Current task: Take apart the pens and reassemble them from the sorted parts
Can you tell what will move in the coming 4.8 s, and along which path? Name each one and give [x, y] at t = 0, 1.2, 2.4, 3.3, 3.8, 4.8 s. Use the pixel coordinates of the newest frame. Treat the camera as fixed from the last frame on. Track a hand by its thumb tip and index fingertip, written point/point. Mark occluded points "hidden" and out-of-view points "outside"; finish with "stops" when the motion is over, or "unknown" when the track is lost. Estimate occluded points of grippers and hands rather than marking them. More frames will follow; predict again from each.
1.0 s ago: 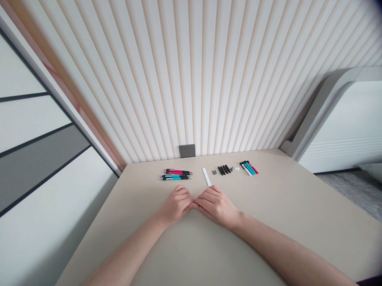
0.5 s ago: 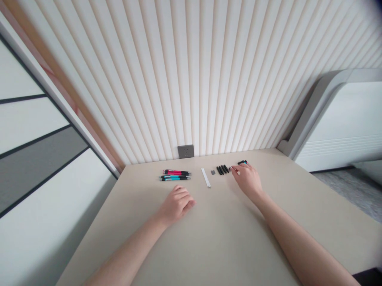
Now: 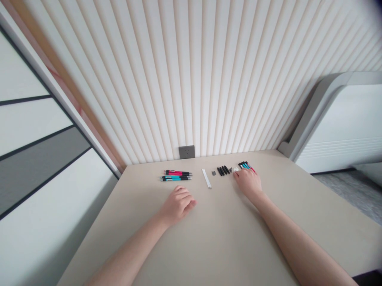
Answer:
turquoise pen barrel: [171, 180] [171, 180] hidden hidden [198, 196] [198, 196]
black pen grip section: [184, 179] [184, 179] [186, 184] [199, 196] [202, 195] [207, 194]
left hand: [196, 202]/[192, 208] [192, 195]/[194, 193] [180, 187]/[181, 187] [194, 198]/[196, 197] stops
right hand: [236, 173]/[238, 179] [236, 172]/[235, 174] [212, 187]/[209, 187] [203, 197]/[201, 197] [204, 195]/[205, 200] [204, 198]/[205, 192]

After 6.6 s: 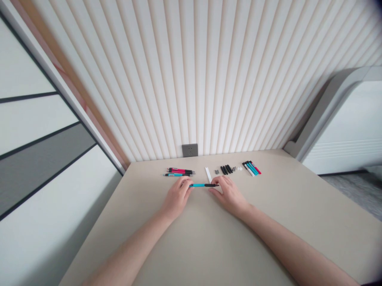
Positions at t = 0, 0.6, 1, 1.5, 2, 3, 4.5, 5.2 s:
turquoise pen barrel: [198, 185] [198, 186] [197, 184] [193, 181] [200, 190] [199, 194] stops
black pen grip section: [209, 185] [212, 185] [212, 185] [218, 188] [211, 196] hidden [212, 192] [212, 192]
thin white ink refill: hidden [207, 186] [206, 184] [206, 181] [201, 196] [203, 191] stops
left hand: [191, 188]/[194, 186] [193, 188]/[195, 187] [192, 187]/[193, 186] [189, 185]/[191, 183] [196, 193]/[198, 192] stops
right hand: [211, 189]/[212, 185] [212, 188]/[210, 188] [212, 188]/[206, 185] [217, 186]/[215, 189] [207, 197]/[210, 198] [205, 200]/[204, 202] [245, 166]/[244, 167] [248, 168]/[242, 166]

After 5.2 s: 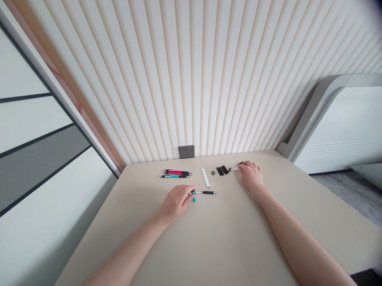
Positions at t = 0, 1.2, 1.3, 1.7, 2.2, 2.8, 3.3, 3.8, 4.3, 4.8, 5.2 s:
turquoise pen barrel: [194, 196] [194, 194] [194, 194] [194, 193] [249, 159] [252, 165] stops
thin white ink refill: [199, 192] [199, 192] [199, 192] [199, 192] [199, 192] [199, 192] [199, 192] [198, 192] [198, 191] [203, 178] [206, 180]
left hand: [193, 197]/[196, 189] [192, 195]/[193, 187] [192, 195]/[193, 187] [192, 197]/[192, 190] [191, 192]/[194, 192] [192, 194]/[193, 196] [192, 194]/[192, 196] [192, 192]/[192, 195] [191, 190]/[193, 189] [193, 193]/[193, 186] [198, 200]/[196, 199]
right hand: [243, 169]/[238, 167] [233, 168]/[228, 165] [221, 176]/[215, 174] [200, 199]/[197, 198] [252, 163]/[250, 162] [258, 169]/[255, 168] [254, 169]/[252, 169] [213, 183]/[210, 183] [205, 196]/[204, 198] [207, 186]/[204, 186] [205, 189]/[204, 190]

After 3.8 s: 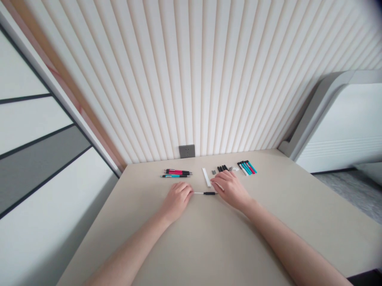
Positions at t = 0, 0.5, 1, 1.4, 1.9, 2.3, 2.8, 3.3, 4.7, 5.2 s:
black pen grip section: [209, 193] [208, 196] [210, 195] [203, 194] [198, 195] stops
thin white ink refill: [198, 193] [198, 192] [204, 179] [206, 181] [208, 184] [215, 171] [212, 180] [213, 176] hidden hidden
left hand: [193, 193]/[193, 196] [191, 191]/[193, 189] [194, 194]/[193, 187] [199, 201]/[196, 199] [198, 200]/[195, 202] [198, 200]/[194, 203] [198, 200]/[194, 203] [198, 200]/[194, 203] [197, 199]/[193, 200] [195, 197]/[195, 196]
right hand: [214, 184]/[211, 183] [206, 196]/[205, 198] [208, 186]/[205, 186] [205, 189]/[205, 191] [206, 189]/[205, 191] [219, 177]/[218, 177] [219, 185]/[218, 185] [223, 182]/[223, 188] [205, 198]/[201, 195] [205, 197]/[203, 199]

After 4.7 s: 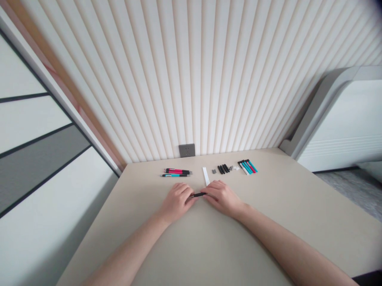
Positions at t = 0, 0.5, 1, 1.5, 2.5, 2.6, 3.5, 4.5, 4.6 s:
right hand: [205, 196]/[201, 194] [205, 196]/[203, 198] [208, 190]/[203, 188] [221, 177]/[218, 174] [220, 176]/[219, 178] [221, 176]/[220, 179] [210, 185]/[205, 182] [207, 192]/[201, 192] [206, 192]/[201, 192]

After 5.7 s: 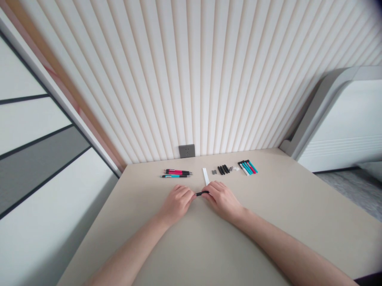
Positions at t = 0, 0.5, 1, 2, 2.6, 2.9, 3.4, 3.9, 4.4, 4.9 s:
black pen grip section: [202, 193] [201, 194] [203, 194] [221, 170] [217, 172] stops
right hand: [205, 194]/[204, 195] [203, 197]/[201, 195] [203, 197]/[203, 196] [220, 171]/[220, 171] [221, 175]/[220, 173] [221, 174]/[221, 175] [221, 173]/[224, 174] [222, 173]/[219, 170] [222, 172]/[218, 169] [223, 172]/[222, 172]

